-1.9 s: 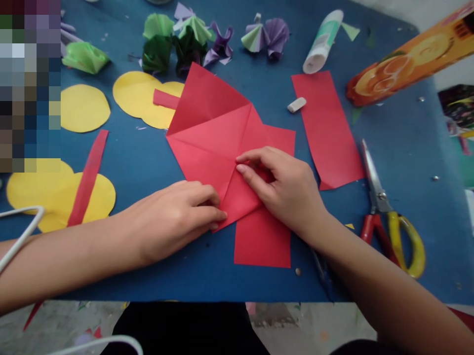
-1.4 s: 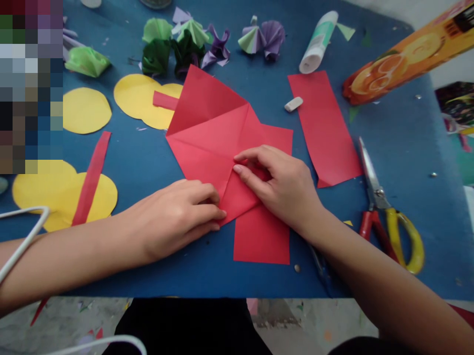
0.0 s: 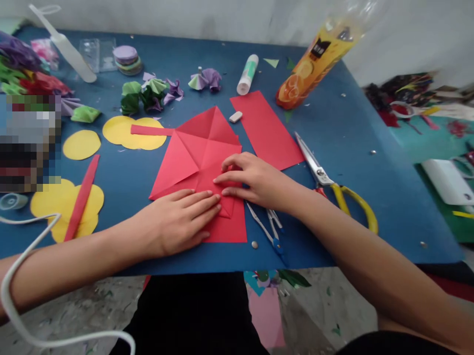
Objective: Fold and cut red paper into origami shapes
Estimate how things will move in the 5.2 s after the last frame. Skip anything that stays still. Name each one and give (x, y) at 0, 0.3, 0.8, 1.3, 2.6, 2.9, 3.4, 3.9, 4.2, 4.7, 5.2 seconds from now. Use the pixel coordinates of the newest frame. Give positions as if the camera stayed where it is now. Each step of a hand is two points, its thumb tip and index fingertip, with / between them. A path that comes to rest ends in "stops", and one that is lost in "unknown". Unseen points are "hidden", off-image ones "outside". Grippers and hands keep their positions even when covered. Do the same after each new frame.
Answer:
folded red paper square: (200, 166) (203, 164) (200, 165) (199, 165) (202, 167) (195, 167) (200, 180) (192, 187) (192, 189) (195, 190) (198, 191)
left hand: (209, 228)/(219, 207) (217, 269)/(227, 217) (219, 275)/(229, 218) (220, 272)/(228, 215) (165, 246)/(173, 212) (169, 154)/(171, 142) (167, 140)/(181, 142) (156, 160)/(175, 169) (163, 161)/(181, 156) (179, 184)/(198, 175) (196, 177)/(199, 176)
right hand: (223, 189)/(215, 183) (224, 187)/(215, 182) (222, 195)/(216, 183) (224, 196)/(215, 185) (227, 212)/(214, 183) (223, 178)/(216, 162) (218, 144)/(206, 131) (214, 171)/(199, 173) (217, 170)/(198, 176) (216, 173)/(203, 175) (241, 155)/(233, 161)

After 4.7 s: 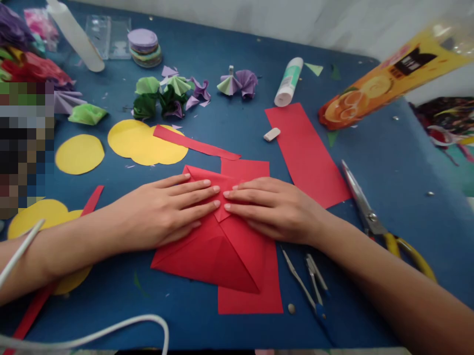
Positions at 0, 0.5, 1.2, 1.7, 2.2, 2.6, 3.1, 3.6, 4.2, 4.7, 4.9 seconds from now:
folded red paper square: (217, 231) (221, 231) (216, 227) (218, 208) (206, 209) (190, 232) (192, 223) (196, 210) (133, 228) (166, 244) (170, 252)
scissors with red and yellow handles: (379, 229) (379, 229) (379, 229) (379, 229) (379, 229) (379, 229) (379, 229) (379, 229) (383, 241) (387, 231) (348, 198)
left hand: (198, 221)/(222, 208) (221, 215)/(221, 208) (191, 210)/(199, 169) unknown
right hand: (247, 211)/(228, 209) (282, 191)/(264, 193) (269, 199)/(258, 185) (264, 198)/(258, 182) (254, 200)/(253, 177) (222, 217)/(206, 193) (208, 207)/(197, 189) (196, 176)/(197, 167) (378, 253)/(389, 255) (395, 250)/(415, 238) (391, 246)/(367, 230)

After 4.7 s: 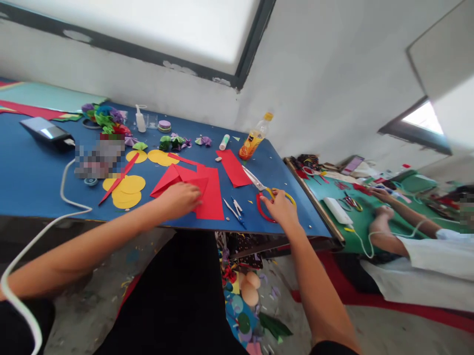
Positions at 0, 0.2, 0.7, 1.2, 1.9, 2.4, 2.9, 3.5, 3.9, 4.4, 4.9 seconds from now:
folded red paper square: (180, 184) (181, 187) (177, 188) (180, 187) (178, 185) (174, 182) (185, 183) (185, 186) (219, 185) (219, 199) (221, 203)
scissors with red and yellow handles: (264, 191) (240, 172) (190, 175) (198, 163) (214, 148) (221, 153) (243, 165) (243, 169) (246, 166) (221, 168) (189, 176)
left hand: (202, 201)/(202, 198) (205, 227)/(201, 207) (207, 233)/(202, 204) (209, 233)/(203, 205) (209, 212)/(200, 207) (207, 189)/(200, 181) (204, 174)/(200, 167) (203, 173)/(204, 172) (227, 210)/(229, 213) (203, 219)/(202, 209) (211, 231)/(202, 205)
right hand: (263, 193)/(272, 192) (244, 176)/(249, 183) (188, 172)/(199, 177) (198, 158)/(203, 167) (216, 144)/(213, 155) (231, 150)/(225, 162) (257, 164)/(251, 172) (260, 167)/(250, 175) (261, 166)/(251, 174) (227, 162)/(228, 171) (191, 171)/(197, 178)

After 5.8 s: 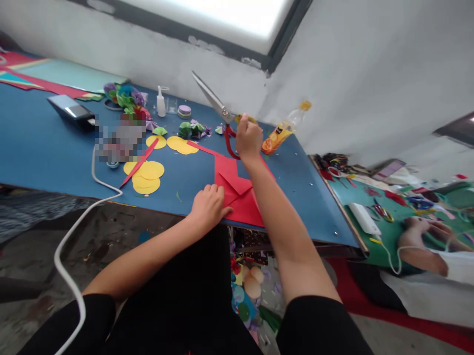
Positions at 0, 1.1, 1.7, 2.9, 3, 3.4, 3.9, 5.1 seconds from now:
folded red paper square: (237, 195) (227, 171) (204, 187) (205, 183) stops
scissors with red and yellow handles: (231, 119) (280, 181) (280, 181) (280, 181) (280, 181) (280, 181) (280, 181) (305, 170)
left hand: (231, 206)/(220, 196) (202, 170)/(210, 169) (186, 204)/(191, 206) (200, 211)/(201, 204) (202, 215)/(202, 204) (200, 220)/(197, 204) (186, 202)/(179, 202) (189, 201)/(189, 200)
right hand: (241, 117)/(231, 132) (242, 163)/(230, 154) (220, 214)/(217, 206) (216, 200)/(215, 199) (214, 204)/(211, 202) (211, 211)/(210, 209) (258, 197)/(253, 196) (293, 184)/(305, 179)

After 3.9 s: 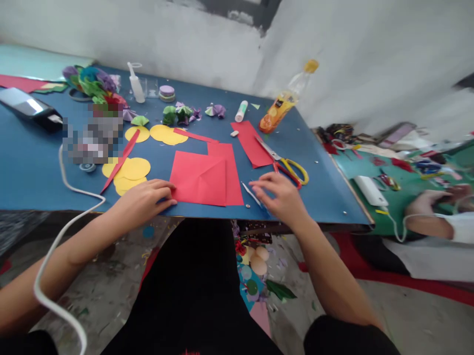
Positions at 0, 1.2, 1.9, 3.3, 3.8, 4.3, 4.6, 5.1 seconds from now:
folded red paper square: (199, 178) (201, 178) (194, 166) (204, 184) (184, 175) (212, 192) (219, 193) (221, 191)
scissors with red and yellow handles: (280, 162) (310, 147) (297, 145) (217, 133) (261, 132) (251, 132) (201, 144) (168, 156)
left hand: (177, 200)/(172, 200) (181, 198)/(182, 197) (179, 193)/(186, 195) (241, 217)/(234, 195) (174, 196)/(184, 195) (189, 166)/(193, 170) (202, 214)/(199, 192) (208, 224)/(200, 197)
right hand: (258, 185)/(253, 184) (298, 164)/(310, 157) (298, 148)/(297, 158) (220, 127)/(228, 136) (273, 125)/(268, 142) (259, 125)/(258, 145) (200, 141)/(213, 148) (167, 154)/(182, 153)

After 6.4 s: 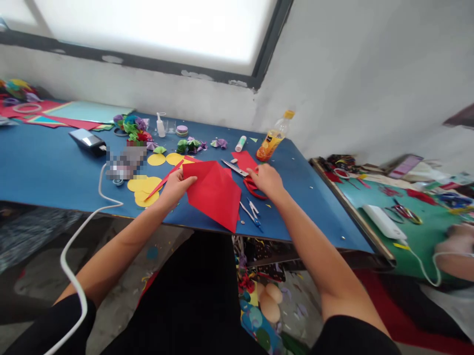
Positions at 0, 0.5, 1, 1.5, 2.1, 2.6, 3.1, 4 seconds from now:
folded red paper square: (215, 193) (220, 198) (216, 209) (213, 204) (211, 202) (209, 203) (205, 200) (207, 199)
left hand: (197, 176)/(199, 172) (198, 175)/(194, 164) (205, 183)/(205, 187) (204, 187)/(204, 192) (205, 187)/(205, 192) (205, 188)/(206, 195) (206, 184)/(206, 191) (206, 183)/(205, 190)
right hand: (247, 167)/(250, 171) (213, 170)/(216, 176) (205, 182)/(208, 188) (206, 188)/(206, 192) (207, 189)/(208, 192) (206, 188)/(209, 193) (206, 184)/(209, 189) (205, 184)/(208, 190)

